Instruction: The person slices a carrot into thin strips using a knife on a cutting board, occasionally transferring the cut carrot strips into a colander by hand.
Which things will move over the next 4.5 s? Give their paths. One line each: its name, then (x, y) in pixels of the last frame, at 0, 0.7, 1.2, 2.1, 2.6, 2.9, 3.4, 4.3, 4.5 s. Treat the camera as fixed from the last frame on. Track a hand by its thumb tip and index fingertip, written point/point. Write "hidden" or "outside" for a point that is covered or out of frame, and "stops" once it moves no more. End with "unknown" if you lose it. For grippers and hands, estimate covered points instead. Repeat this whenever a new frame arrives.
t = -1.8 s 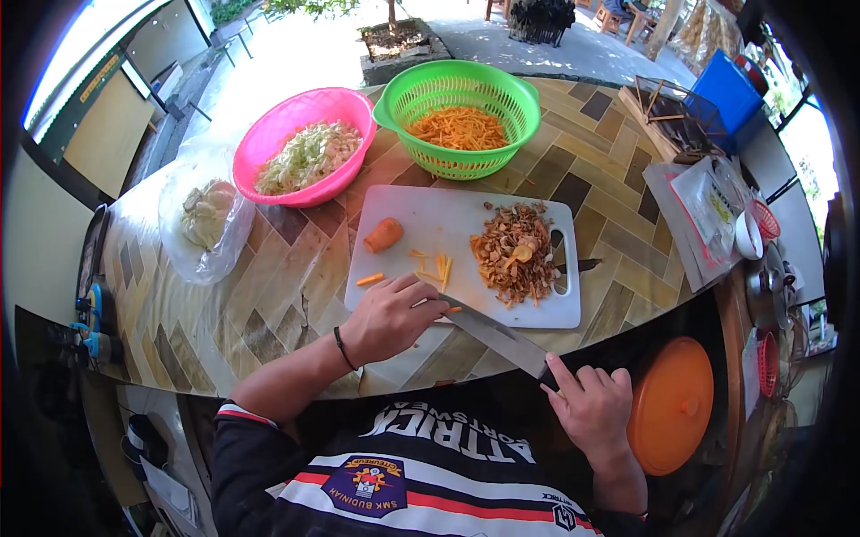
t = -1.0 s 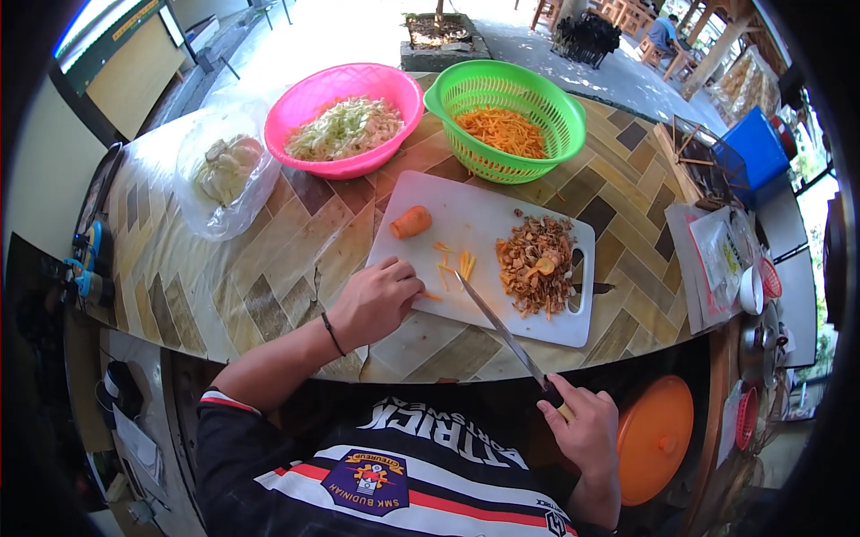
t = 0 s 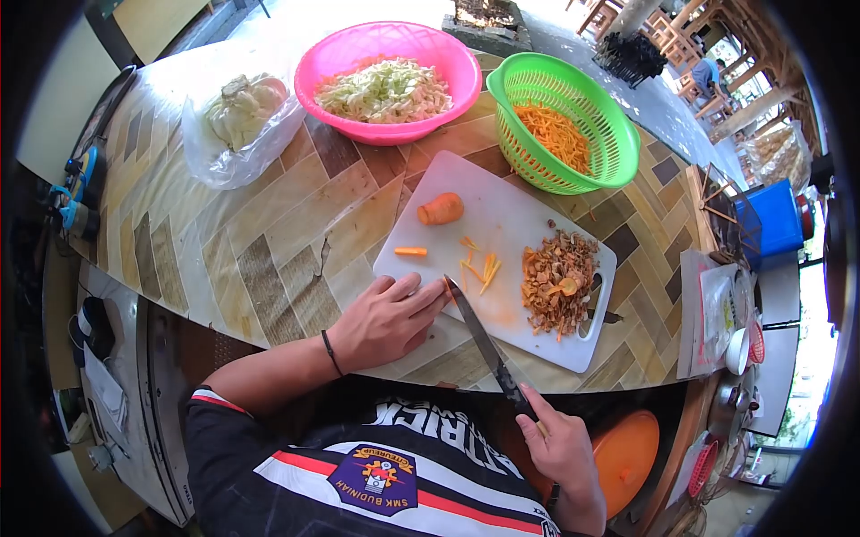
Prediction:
large kitchen knife: (494, 357) (491, 358) (484, 352) (534, 355) (546, 363) (562, 350) (570, 350) (568, 357) (565, 358)
thin carrot slice: (446, 286) (447, 286) (447, 286) (460, 282) (467, 279) (477, 276) (476, 261) (499, 240) (512, 247)
left hand: (418, 324)/(449, 294) (418, 323)/(449, 291) (418, 324)/(447, 294) (481, 295)/(494, 284) (458, 283)/(471, 269) (463, 278)/(471, 269) (471, 269)/(485, 247) (484, 240)/(489, 232) (491, 267)/(504, 256)
right hand: (518, 420)/(523, 385) (514, 423)/(521, 388) (502, 417)/(509, 384) (550, 406)/(570, 373) (562, 422)/(590, 394) (563, 410)/(594, 385) (561, 409)/(593, 386) (553, 417)/(583, 396) (552, 418)/(581, 397)

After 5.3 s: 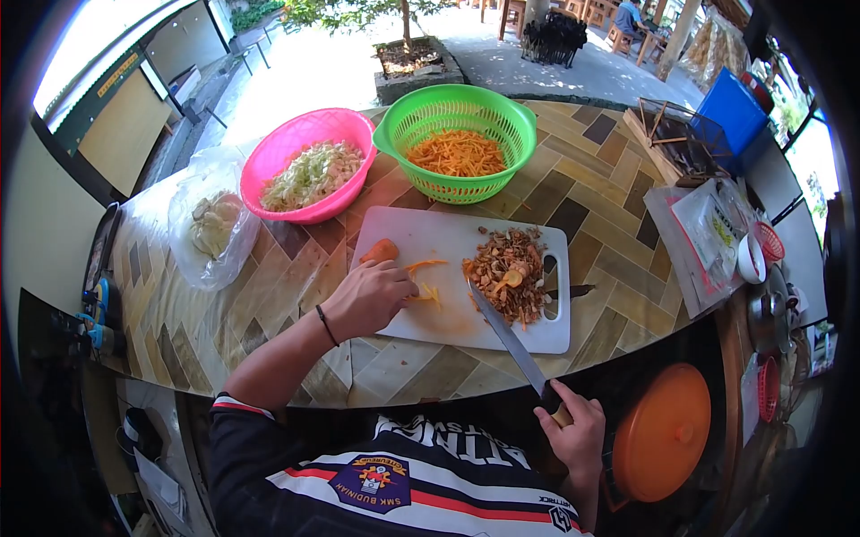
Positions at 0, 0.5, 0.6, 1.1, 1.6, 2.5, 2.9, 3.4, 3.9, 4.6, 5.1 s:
large kitchen knife: (519, 353) (494, 364) (485, 368) (471, 363) (471, 360) (463, 346) (506, 360) (510, 328) (515, 333) (520, 339) (475, 349)
thin carrot slice: (419, 297) (401, 321) (397, 319) (396, 318) (396, 319) (394, 320) hidden hidden hidden hidden (404, 307)
left hand: (403, 306)/(414, 296) (384, 336)/(394, 322) (381, 339)/(391, 322) (392, 359)/(393, 323) (381, 359)/(393, 322) (383, 358)/(392, 322) (385, 340)/(390, 320) (393, 309)/(395, 301) (446, 305)/(446, 304) (403, 305)/(412, 297) (387, 340)/(404, 312)
right hand: (533, 415)/(554, 384) (523, 421)/(531, 392) (518, 423)/(522, 394) (512, 408)/(512, 382) (514, 400)/(512, 373) (504, 378)/(505, 356) (555, 396)/(558, 373) (564, 365)/(563, 336) (565, 372)/(562, 340) (564, 385)/(575, 357) (519, 393)/(526, 375)

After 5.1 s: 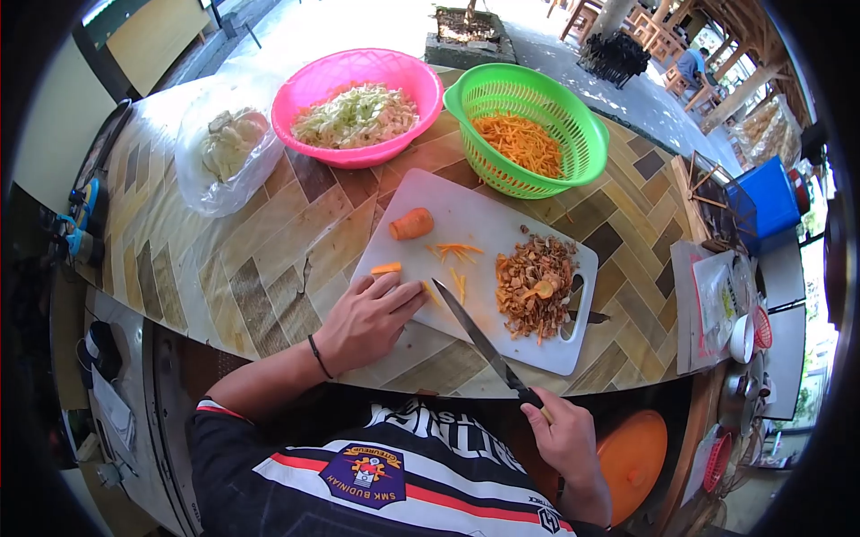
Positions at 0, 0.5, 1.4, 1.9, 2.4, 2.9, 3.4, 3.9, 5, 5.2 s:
large kitchen knife: (489, 352) (484, 351) (486, 346) (488, 345) (484, 348) (486, 348) (482, 349) (476, 338) (474, 349) (470, 344)
thin carrot slice: (429, 290) (425, 290) (425, 291) (425, 290) (427, 290) (428, 290) (426, 289) (426, 289) (415, 272) (416, 271)
right hand: (523, 408)/(532, 391) (518, 406)/(528, 388) (523, 404)/(537, 386) (526, 401)/(541, 387) (520, 404)/(535, 393) (523, 405)/(539, 393) (517, 406)/(534, 398) (504, 392)/(527, 395) (502, 404)/(526, 408) (498, 405)/(522, 407)

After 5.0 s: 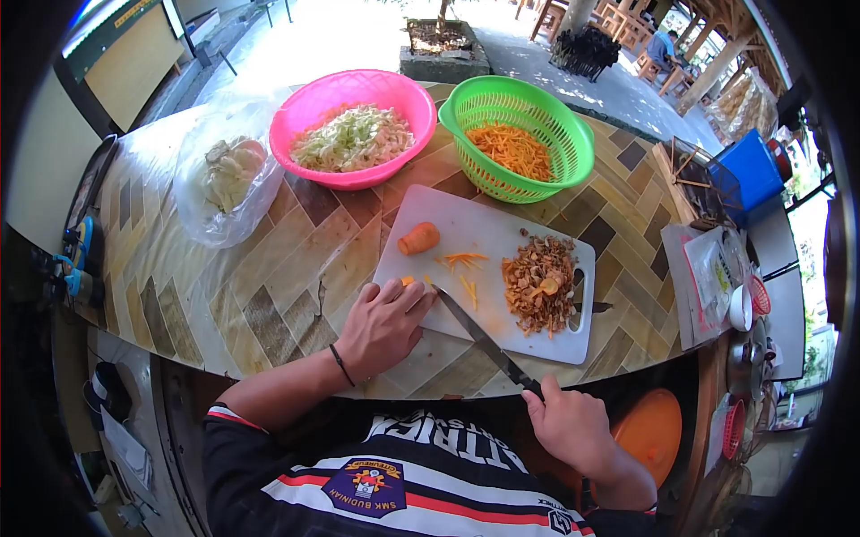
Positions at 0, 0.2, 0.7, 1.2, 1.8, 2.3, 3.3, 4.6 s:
large kitchen knife: (492, 349) (487, 346) (493, 336) (497, 347) (491, 342) (494, 345) (535, 345) (531, 316)
thin carrot slice: (429, 283) (428, 282) (420, 273) (417, 278) (413, 285) (411, 285) hidden hidden
left hand: (412, 329)/(434, 296) (411, 330)/(435, 294) (415, 327)/(434, 293) (419, 292)/(421, 285) (403, 310)/(417, 292) (405, 310)/(418, 292) (443, 291)/(439, 283) (525, 156)/(524, 154)
right hand: (525, 397)/(547, 398) (522, 398)/(544, 398) (528, 378)/(552, 380) (534, 396)/(555, 399) (527, 385)/(548, 387) (534, 392)/(558, 393) (558, 398)/(566, 410) (551, 372)/(549, 378)

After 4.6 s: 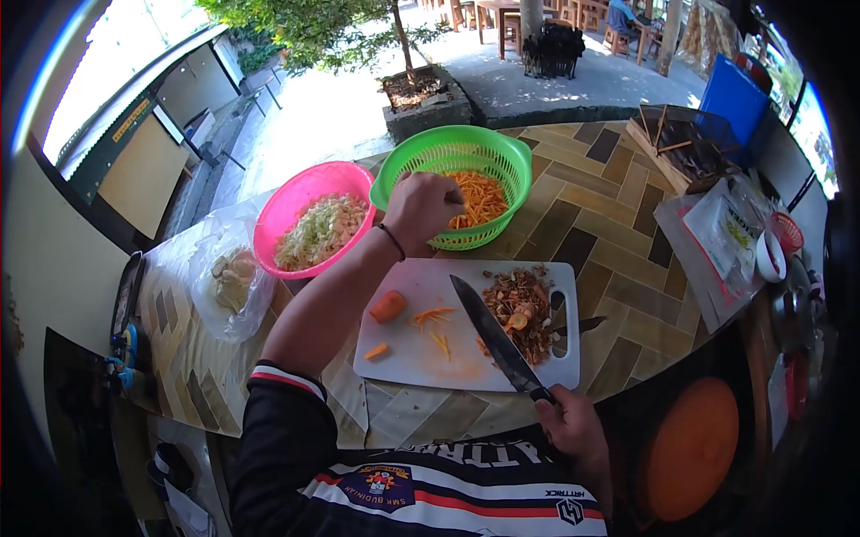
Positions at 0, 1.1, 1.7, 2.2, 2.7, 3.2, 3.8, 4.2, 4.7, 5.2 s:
large kitchen knife: (507, 353) (494, 393) (483, 404) (474, 415) (467, 414) (460, 417) (453, 401) (478, 442) (514, 397) (505, 386)
left hand: (452, 205)/(452, 204) (417, 349)/(429, 344) (400, 369)/(418, 355) (405, 385)/(426, 362) (406, 388)/(428, 363) (405, 389)/(429, 364) (405, 388)/(430, 362) (411, 385)/(427, 365) (424, 361)/(433, 355) (436, 346)/(445, 336)
right hand: (535, 404)/(540, 409) (522, 443)/(535, 446) (509, 459)/(519, 446) (494, 472)/(507, 447) (485, 475)/(503, 457) (469, 479)/(492, 484) (458, 458)/(479, 466) (498, 497)/(519, 499) (537, 448)/(555, 443) (541, 426)/(553, 411)

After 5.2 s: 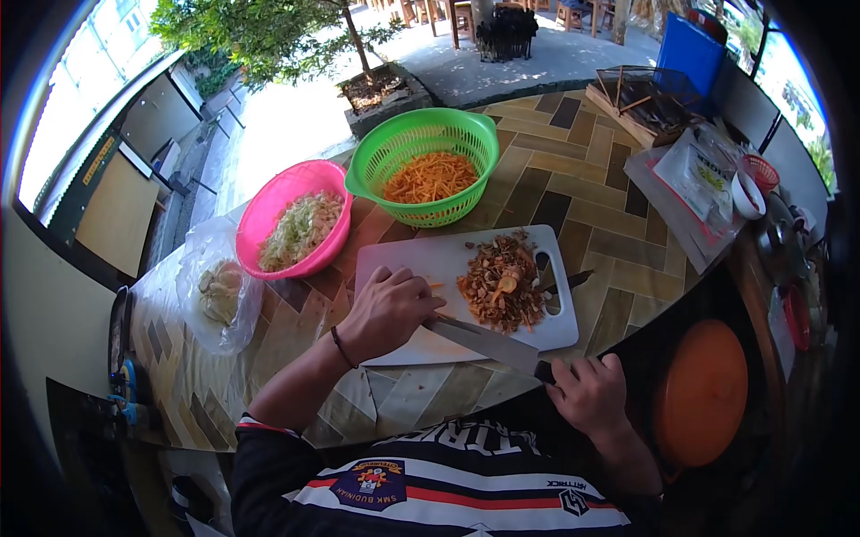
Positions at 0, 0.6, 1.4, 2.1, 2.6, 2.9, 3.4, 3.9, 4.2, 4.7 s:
large kitchen knife: (505, 350) (509, 354) (492, 371) (484, 377) (480, 374) (475, 372) (482, 379) (510, 388) (528, 367) (494, 356)
left hand: (430, 320)/(438, 308) (418, 319)/(420, 308) (425, 343)/(436, 328) (417, 345)/(432, 327) (416, 350)/(433, 327) (414, 352)/(434, 325) (417, 349)/(431, 326) (425, 320)/(436, 312) (428, 312)/(431, 304) (417, 301)/(417, 295)
right hand: (549, 385)/(558, 366) (548, 404)/(560, 394) (520, 424)/(528, 404) (506, 431)/(516, 410) (502, 433)/(521, 426) (497, 431)/(519, 432) (502, 431)/(522, 433) (541, 439)/(561, 435) (562, 411)/(581, 400) (549, 392)/(560, 373)

